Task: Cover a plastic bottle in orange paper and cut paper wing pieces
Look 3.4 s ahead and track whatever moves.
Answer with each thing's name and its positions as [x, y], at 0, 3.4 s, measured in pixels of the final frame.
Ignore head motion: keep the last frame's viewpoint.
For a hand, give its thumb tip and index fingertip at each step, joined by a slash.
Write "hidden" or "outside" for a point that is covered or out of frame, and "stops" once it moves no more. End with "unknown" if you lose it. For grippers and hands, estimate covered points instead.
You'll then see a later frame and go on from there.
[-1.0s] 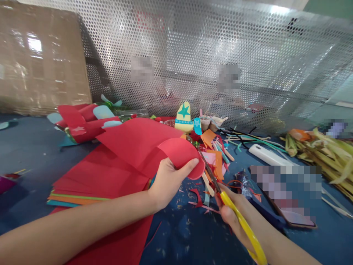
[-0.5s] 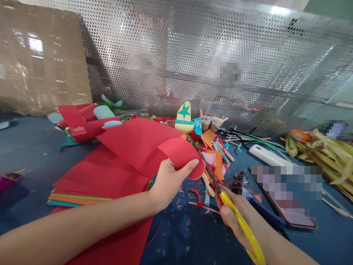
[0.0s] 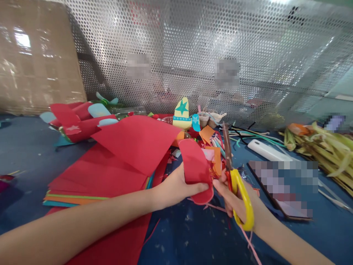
red paper wing piece: [196, 170] [190, 205]
left hand: [209, 184]/[205, 172] [205, 160]/[201, 167]

